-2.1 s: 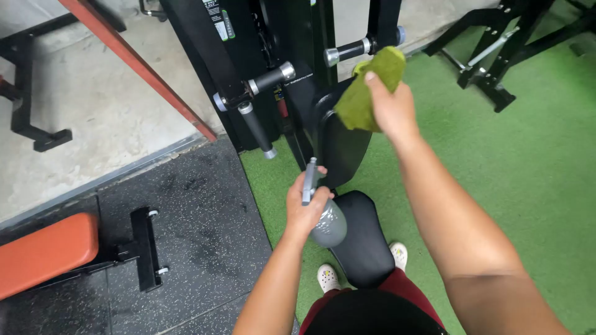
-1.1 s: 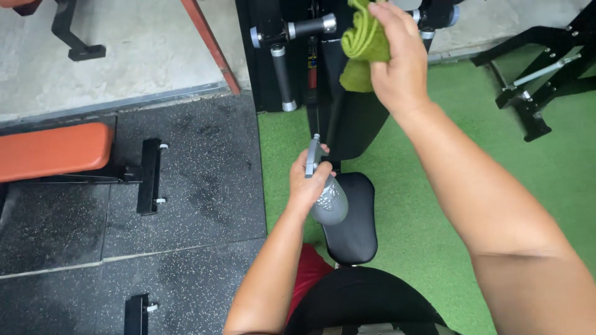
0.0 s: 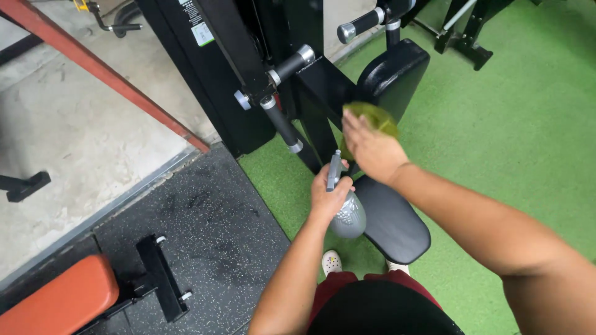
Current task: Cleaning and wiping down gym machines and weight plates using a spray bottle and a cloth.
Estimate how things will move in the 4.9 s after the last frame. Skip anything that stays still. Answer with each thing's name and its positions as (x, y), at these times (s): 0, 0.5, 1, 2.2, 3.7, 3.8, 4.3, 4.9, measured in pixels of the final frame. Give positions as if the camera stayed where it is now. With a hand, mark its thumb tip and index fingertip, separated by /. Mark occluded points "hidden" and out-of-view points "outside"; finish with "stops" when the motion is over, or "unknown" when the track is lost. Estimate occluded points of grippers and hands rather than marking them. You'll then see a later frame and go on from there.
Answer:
grey translucent spray bottle: (346, 212) (339, 213) (333, 227) (343, 201) (354, 200) (351, 203) (356, 202) (351, 213)
olive green cloth: (369, 126) (379, 103) (356, 167) (369, 159) (384, 125) (383, 135) (406, 70) (381, 152)
left hand: (348, 179)/(346, 165) (341, 181)/(339, 168) (337, 200)/(334, 188) (350, 171)/(349, 153) (363, 164)/(356, 148) (359, 169)/(355, 154) (363, 168)/(360, 153) (355, 188)/(354, 175)
right hand: (356, 149)/(347, 124) (361, 132)/(349, 103) (345, 177)/(340, 160) (378, 153)/(372, 146) (365, 138)/(390, 112) (373, 136)/(391, 119) (393, 84)/(425, 46) (388, 145)/(386, 141)

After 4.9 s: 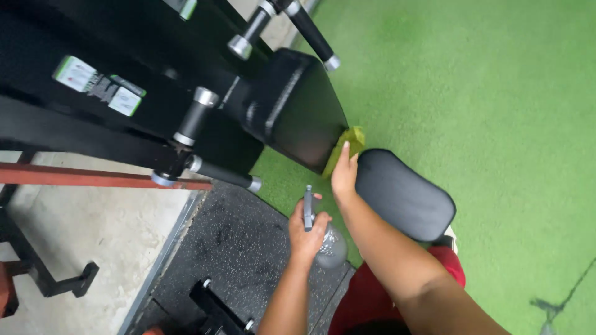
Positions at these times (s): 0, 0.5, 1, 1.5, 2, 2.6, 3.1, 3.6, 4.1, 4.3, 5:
grey translucent spray bottle: (329, 244) (337, 238) (330, 239) (316, 245) (310, 248) (314, 244) (274, 232) (252, 215) (231, 213) (221, 217) (242, 226)
olive green cloth: (345, 150) (351, 149) (344, 177) (347, 144) (258, 130) (255, 106) (320, 76) (151, 110) (248, 105) (246, 96) (248, 95)
left hand: (324, 213)/(318, 197) (332, 214)/(326, 197) (326, 213)/(322, 197) (314, 212)/(309, 192) (299, 211)/(289, 191) (297, 207)/(283, 185) (264, 195)/(256, 175) (243, 176)/(242, 162) (222, 176)/(222, 161) (214, 181)/(211, 163) (236, 190)/(233, 177)
right hand: (347, 142)/(347, 134) (352, 149)/(349, 144) (336, 175)/(329, 174) (356, 167)/(349, 155) (252, 163)/(235, 118) (242, 155)/(207, 132) (308, 40)/(301, 46) (162, 117)/(131, 91) (229, 135)/(222, 106) (233, 123)/(232, 105) (233, 119)/(234, 91)

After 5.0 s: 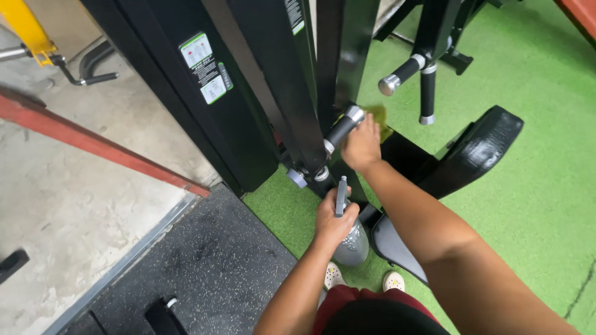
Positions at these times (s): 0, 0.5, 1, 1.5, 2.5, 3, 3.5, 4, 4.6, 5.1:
grey translucent spray bottle: (351, 242) (345, 246) (378, 263) (388, 279) (436, 277) (432, 269) (424, 275) (407, 267) (408, 265) (412, 264)
olive green cloth: (372, 122) (350, 131) (398, 192) (383, 211) (459, 176) (396, 228) (468, 251) (407, 222) (412, 209) (411, 197)
left hand: (354, 205)/(349, 192) (345, 210)/(340, 198) (380, 226)/(370, 211) (383, 246)/(373, 234) (427, 246)/(419, 231) (430, 246)/(426, 233) (434, 252)/(427, 253) (406, 248)/(402, 239) (406, 246)/(403, 237) (411, 244)/(408, 236)
right hand: (348, 139)/(357, 115) (338, 164)/(333, 155) (406, 226)/(400, 214) (390, 233)/(385, 223) (455, 181)/(468, 171) (408, 222)/(398, 221) (450, 264)/(470, 250) (403, 237)/(404, 219) (409, 225)/(405, 210) (412, 208)/(408, 195)

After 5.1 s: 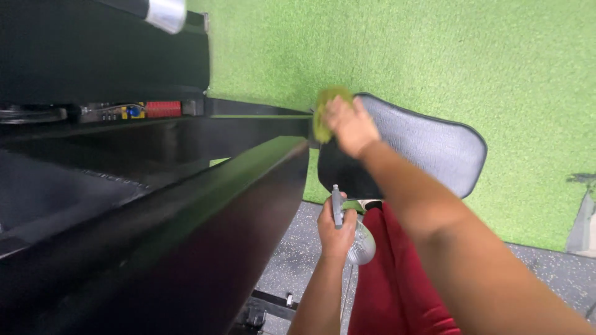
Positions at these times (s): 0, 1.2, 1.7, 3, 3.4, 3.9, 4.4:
grey translucent spray bottle: (359, 242) (390, 251) (393, 241) (404, 160) (387, 179) (370, 223) (454, 198)
olive green cloth: (331, 113) (480, 163) (453, 146) (332, 101) (329, 99) (316, 133) (411, 114)
left hand: (350, 209)/(342, 195) (392, 215)/(386, 196) (401, 204)/(394, 185) (388, 136)/(381, 124) (367, 159)/(361, 146) (346, 200)/(338, 192) (424, 170)/(410, 159)
right hand: (339, 129)/(324, 111) (484, 192)/(469, 174) (452, 170)/(440, 151) (334, 108)/(335, 101) (318, 115)/(328, 110) (318, 159)/(324, 145) (409, 121)/(412, 105)

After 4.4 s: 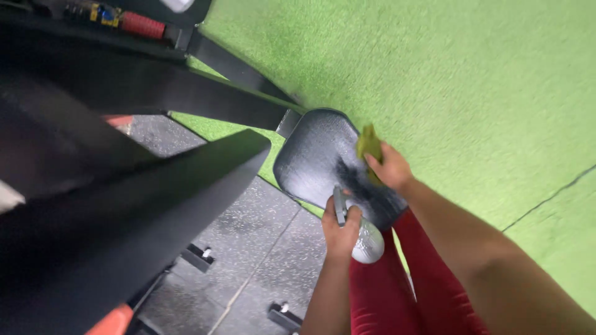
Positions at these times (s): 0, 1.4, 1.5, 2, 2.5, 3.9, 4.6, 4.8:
grey translucent spray bottle: (365, 239) (348, 322) (350, 315) (340, 291) (318, 272) outside outside outside
olive green cloth: (370, 152) (284, 226) (306, 230) (267, 185) (256, 158) outside outside outside
left hand: (355, 208)/(349, 193) (333, 295)/(325, 281) (337, 288)/(326, 274) (325, 269)/(318, 256) (302, 251)/(294, 239) outside outside outside
right hand: (366, 158)/(375, 144) (302, 241)/(291, 226) (325, 245)/(307, 232) (289, 201)/(285, 195) (256, 171)/(260, 154) outside outside outside

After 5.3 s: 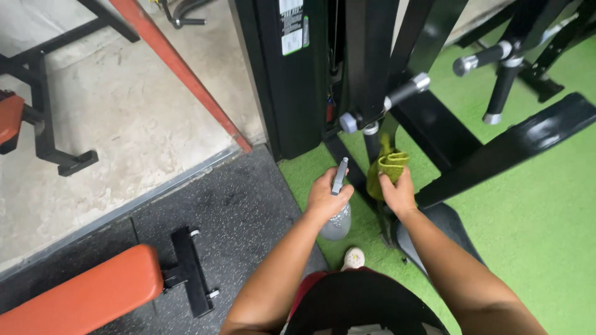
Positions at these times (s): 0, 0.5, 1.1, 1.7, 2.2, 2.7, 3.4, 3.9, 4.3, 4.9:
grey translucent spray bottle: (336, 217) (345, 199) (328, 180) (329, 172) (326, 169) (314, 169) (312, 160) (314, 159) (312, 160) (288, 141)
olive green cloth: (386, 169) (371, 141) (378, 137) (396, 162) (377, 176) (372, 152) (404, 77) (405, 81) (402, 131) (351, 139)
left hand: (348, 187)/(344, 170) (360, 169)/(358, 152) (353, 156)/(354, 139) (356, 156)/(362, 137) (354, 154)/(362, 139) (340, 151)/(349, 132) (338, 141)/(349, 125) (336, 133)/(342, 115) (332, 134)/(339, 118) (310, 116)/(320, 97)
right hand: (381, 171)/(388, 160) (364, 136)/(368, 124) (384, 117)/(375, 126) (405, 146)/(398, 150) (393, 165)/(380, 154) (390, 147)/(383, 133) (382, 112)/(376, 76) (394, 112)/(387, 85) (400, 132)/(411, 122) (362, 121)/(350, 120)

